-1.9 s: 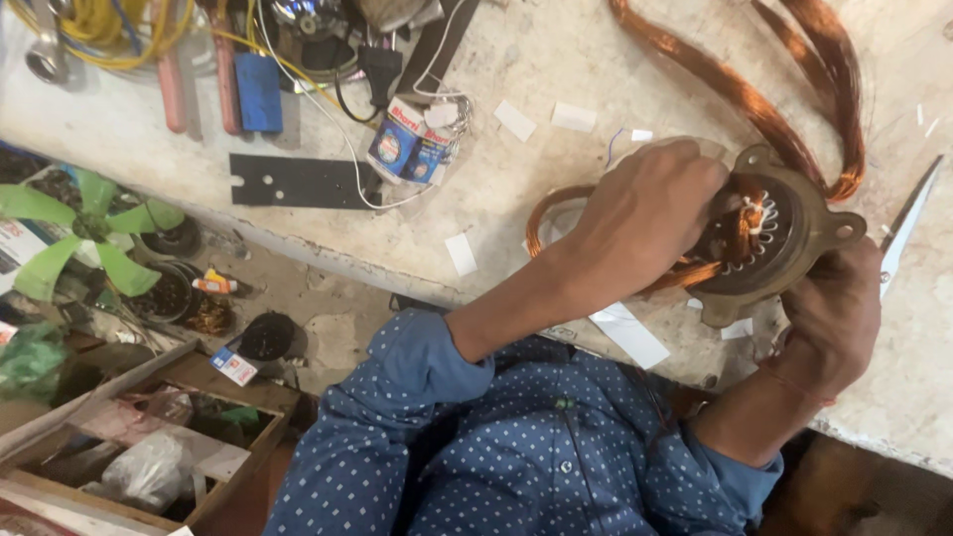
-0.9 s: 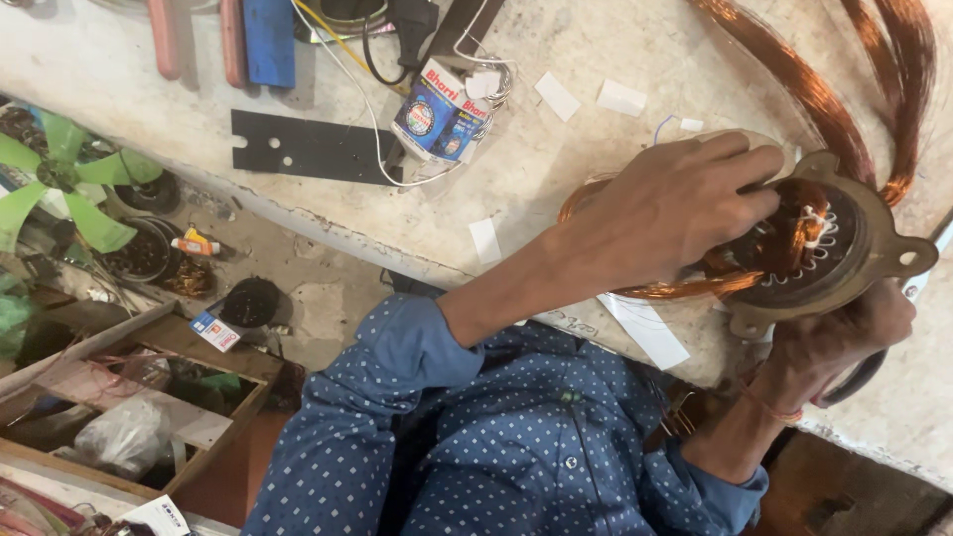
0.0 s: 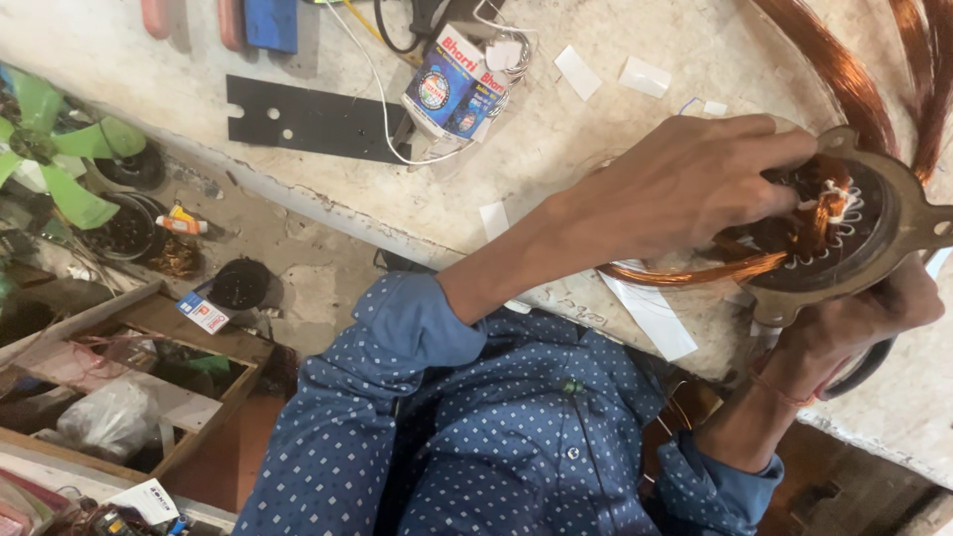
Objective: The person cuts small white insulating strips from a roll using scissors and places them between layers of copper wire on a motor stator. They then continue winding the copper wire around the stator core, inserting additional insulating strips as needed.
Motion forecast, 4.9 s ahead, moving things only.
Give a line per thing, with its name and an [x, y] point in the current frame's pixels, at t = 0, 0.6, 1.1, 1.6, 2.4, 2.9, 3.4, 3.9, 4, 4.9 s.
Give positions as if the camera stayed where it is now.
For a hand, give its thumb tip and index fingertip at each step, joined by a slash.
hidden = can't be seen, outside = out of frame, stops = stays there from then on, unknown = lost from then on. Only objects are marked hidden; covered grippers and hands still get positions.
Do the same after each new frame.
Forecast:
round metal motor stator with copper winding: [834, 223] [826, 221] [757, 226] [719, 222] [743, 208] [786, 215] [716, 222] [679, 225] stops
left hand: [752, 201]/[770, 201] [754, 188]/[783, 188] [699, 241]/[737, 198] [669, 222]/[689, 188] [698, 191]/[722, 158] [707, 200]/[737, 177] [654, 207]/[673, 190] [627, 199]/[637, 192] [625, 212]/[642, 190] [630, 207]/[635, 201]
right hand: [823, 226]/[841, 224] [824, 215]/[832, 223] [782, 233]/[777, 223] [729, 219]/[758, 195] [734, 199]/[757, 183] [765, 224]/[788, 192] [764, 215]/[754, 181] [675, 231]/[701, 191] [667, 234]/[693, 191] [678, 225]/[705, 190]

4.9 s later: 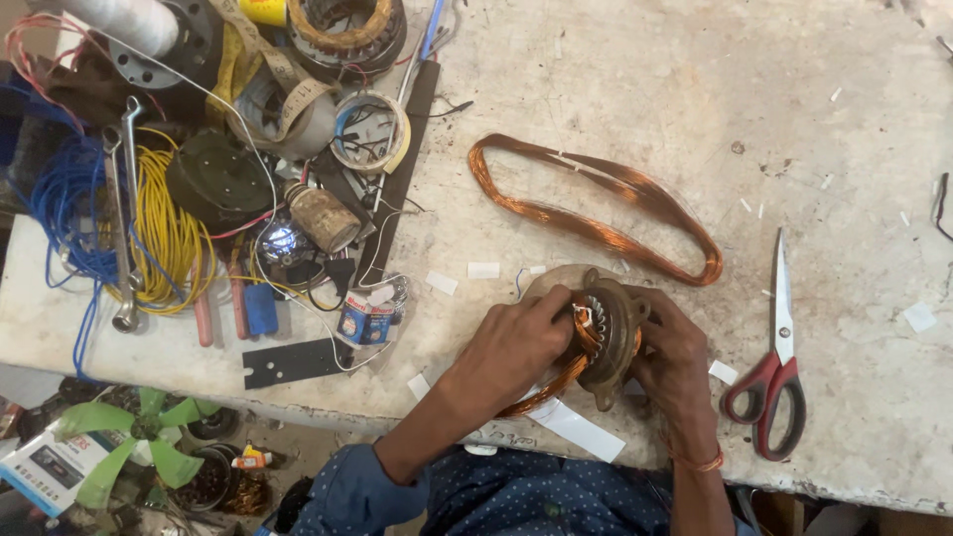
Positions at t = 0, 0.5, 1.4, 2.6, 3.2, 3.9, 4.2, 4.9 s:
round metal motor stator with copper winding: [603, 335] [607, 333] [612, 333] [624, 329] [627, 329] [637, 326] stops
left hand: [551, 337]/[552, 331] [555, 331]/[556, 328] [557, 321]/[563, 303] [570, 320]/[571, 304] [570, 322]/[576, 296] [577, 320]/[573, 317] [580, 318]/[577, 310] [580, 318]/[582, 310]
right hand: [610, 337]/[610, 305] [618, 334]/[616, 307] [624, 329]/[621, 313] [632, 338]/[632, 308] [639, 332]/[640, 309] [646, 322]/[652, 290] [649, 328]/[655, 297] [659, 311]/[653, 296]

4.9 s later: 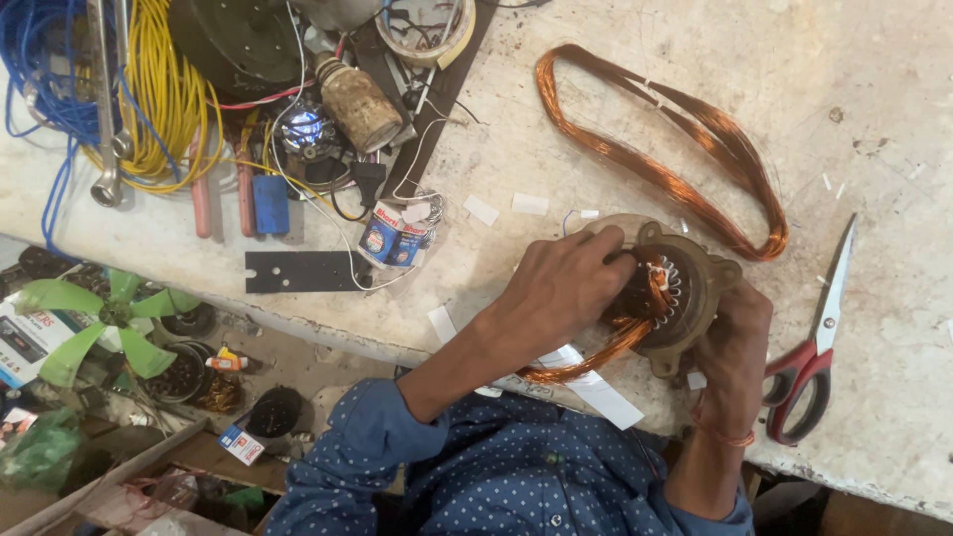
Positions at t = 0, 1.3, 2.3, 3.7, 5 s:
small white insulating strip: [697, 380] [697, 380] [697, 380] [697, 380] [674, 378]
left hand: [608, 276]/[612, 268] [512, 227]/[524, 195] [596, 310]/[622, 288] [604, 261]/[622, 245] [604, 269]/[622, 252]
right hand: [685, 282]/[683, 266] [669, 297]/[678, 261] [667, 333]/[678, 278] [691, 378]/[688, 361] [679, 380]/[677, 356]

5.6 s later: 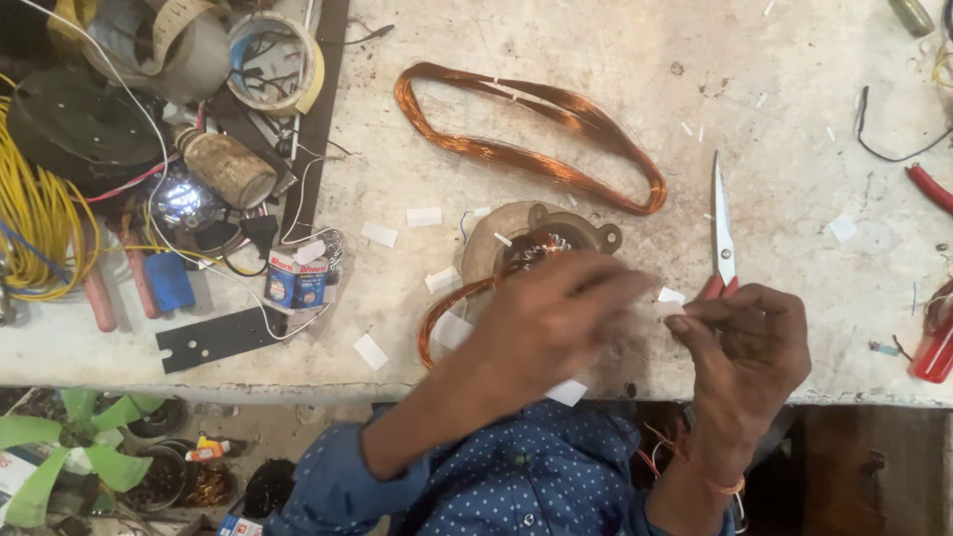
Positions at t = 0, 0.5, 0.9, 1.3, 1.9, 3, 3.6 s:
red and black handled scissors: [725, 274] [725, 274] [722, 279] [742, 264] [664, 295] [722, 244] [732, 243]
small white insulating strip: [628, 311] [640, 271] [631, 256] [626, 256] [660, 222] [643, 215] [605, 258]
left hand: [614, 308]/[645, 280] [614, 274]/[631, 255] [617, 275]/[637, 238] [612, 258]/[649, 249] [659, 222]/[676, 194] [614, 230]/[650, 191] [600, 249]/[602, 227]
right hand: [680, 312]/[724, 296] [678, 316]/[716, 297] [687, 323]/[726, 298] [699, 323]/[727, 274] [620, 377]/[623, 295] [672, 300]/[725, 258] [647, 290]/[681, 252]

